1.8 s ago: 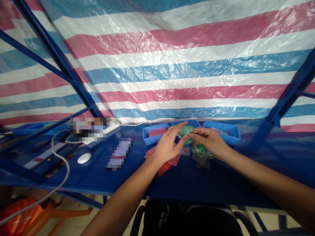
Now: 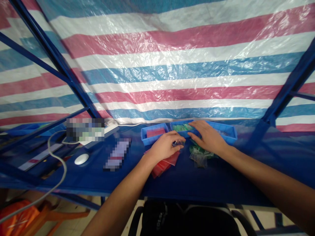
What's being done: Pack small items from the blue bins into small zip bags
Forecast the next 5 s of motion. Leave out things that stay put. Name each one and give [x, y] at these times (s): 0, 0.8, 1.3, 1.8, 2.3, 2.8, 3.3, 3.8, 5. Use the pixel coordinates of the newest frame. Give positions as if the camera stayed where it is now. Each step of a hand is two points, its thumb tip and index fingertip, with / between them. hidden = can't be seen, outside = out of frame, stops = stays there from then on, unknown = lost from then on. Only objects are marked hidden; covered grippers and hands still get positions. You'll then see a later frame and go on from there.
small clear zip bag: [178, 144] [182, 138] [186, 138] [187, 138] [185, 134] [186, 134] [184, 136] [187, 132] hidden
left hand: [184, 147]/[187, 143] [185, 142]/[183, 132] [187, 141]/[186, 134] [185, 145]/[187, 131] [190, 146]/[190, 130] [185, 139]/[187, 135] [185, 138]/[187, 132] [183, 136]/[184, 134] [186, 152]/[187, 148]
right hand: [191, 134]/[187, 125] [185, 141]/[184, 137] [187, 142]/[187, 137] [188, 145]/[185, 137] [189, 136]/[188, 126] [188, 134]/[185, 134] [187, 135]/[188, 139] [191, 129]/[190, 135] [193, 138]/[192, 135]

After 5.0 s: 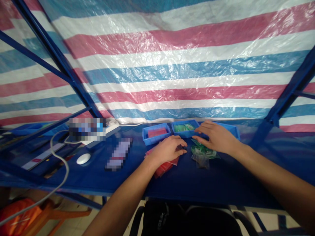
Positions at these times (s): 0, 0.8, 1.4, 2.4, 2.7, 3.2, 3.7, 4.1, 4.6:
small clear zip bag: [181, 149] [183, 137] [188, 137] [189, 137] [188, 137] [188, 136] stops
left hand: [187, 152]/[189, 148] [187, 138]/[190, 133] [186, 138]/[183, 124] [188, 142]/[189, 125] [187, 140]/[188, 125] [188, 141]/[189, 126] [190, 144]/[193, 133] [189, 141]/[191, 137] [186, 139]/[189, 137]
right hand: [195, 138]/[194, 135] [188, 142]/[187, 138] [190, 138]/[191, 133] [190, 141]/[189, 134] [189, 140]/[190, 133] [189, 140]/[189, 134] [190, 136]/[192, 129] [190, 137]/[189, 130] [190, 135]/[187, 134]

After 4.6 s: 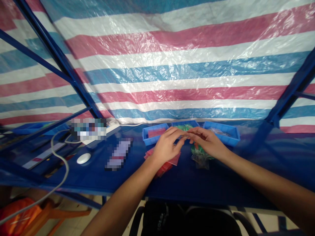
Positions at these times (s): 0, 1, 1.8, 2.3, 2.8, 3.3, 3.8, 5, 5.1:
small clear zip bag: [188, 134] [207, 127] hidden hidden hidden hidden hidden hidden hidden
small green zip bag: hidden [199, 143] [189, 138] [184, 133] [185, 132] stops
left hand: [186, 139]/[189, 137] [180, 135]/[182, 133] [189, 144]/[189, 133] [185, 138]/[186, 127] [185, 137]/[185, 125] [188, 142]/[193, 137] [184, 135]/[185, 130] [184, 137]/[188, 135] [184, 136]/[186, 133]
right hand: [190, 135]/[187, 134] [204, 127]/[202, 125] [193, 137]/[188, 132] [190, 139]/[189, 132] [190, 139]/[190, 131] [192, 134]/[190, 125] [190, 137]/[192, 140] [193, 133]/[188, 132] [191, 136]/[189, 136]

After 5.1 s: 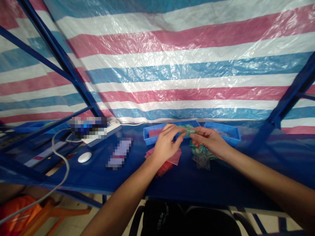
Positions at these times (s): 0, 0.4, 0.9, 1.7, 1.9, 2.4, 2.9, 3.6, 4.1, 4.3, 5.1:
left hand: [185, 136]/[188, 132] [189, 141]/[193, 133] [186, 137]/[188, 133] [191, 143]/[192, 126] [188, 140]/[191, 135] [186, 137]/[186, 128] [188, 142]/[192, 133] [188, 138]/[187, 128] [190, 138]/[188, 135] [189, 137]/[186, 133] [193, 151]/[195, 146]
right hand: [192, 136]/[190, 136] [194, 132]/[200, 139] [195, 129]/[192, 134] [193, 132]/[200, 140] [193, 132]/[196, 139] [192, 134]/[192, 137] [193, 133]/[197, 139] [191, 137]/[191, 139] [191, 136]/[192, 140] [191, 136]/[191, 137] [193, 132]/[190, 127]

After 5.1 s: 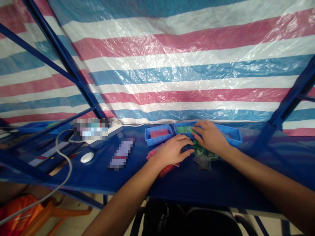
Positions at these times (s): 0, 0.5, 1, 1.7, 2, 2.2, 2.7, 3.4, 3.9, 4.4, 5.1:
small clear zip bag: hidden [199, 159] [193, 154] [188, 134] [189, 137] [190, 139] [188, 137] [189, 137] [190, 141] [188, 137] [188, 138]
left hand: [194, 152]/[196, 146] [200, 165]/[205, 156] [193, 153]/[193, 153] [189, 140]/[187, 130] [188, 141]/[188, 132] [189, 142]/[190, 132] [188, 139]/[187, 130] [189, 143]/[191, 134] [188, 146]/[190, 133] [189, 142]/[189, 131] [186, 143]/[189, 129]
right hand: [195, 133]/[191, 128] [194, 135]/[190, 127] [196, 134]/[192, 129] [193, 138]/[193, 133] [191, 141]/[192, 134] [191, 143]/[191, 135] [191, 142]/[191, 134] [191, 144]/[191, 136] [190, 145]/[189, 137] [191, 140]/[191, 135] [190, 141]/[190, 137]

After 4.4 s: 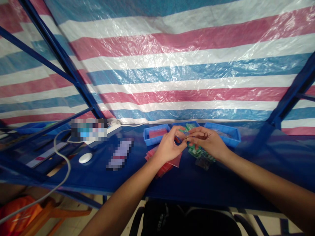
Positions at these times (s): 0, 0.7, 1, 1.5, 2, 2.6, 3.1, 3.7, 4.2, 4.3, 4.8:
left hand: [187, 142]/[187, 131] [184, 143]/[187, 128] [185, 141]/[187, 129] [187, 140]/[187, 127] [189, 140]/[187, 126] [187, 139]/[188, 137] [191, 144]/[193, 132] [186, 137]/[185, 138] [191, 144]/[192, 135] [188, 142]/[190, 138] [187, 139]/[186, 130]
right hand: [189, 140]/[189, 135] [188, 141]/[188, 137] [188, 140]/[189, 136] [189, 138]/[189, 132] [190, 136]/[191, 132] [193, 132]/[189, 135] [192, 135]/[193, 140] [195, 130]/[190, 136] [193, 134]/[197, 140] [192, 135]/[197, 142] [191, 137]/[190, 137]

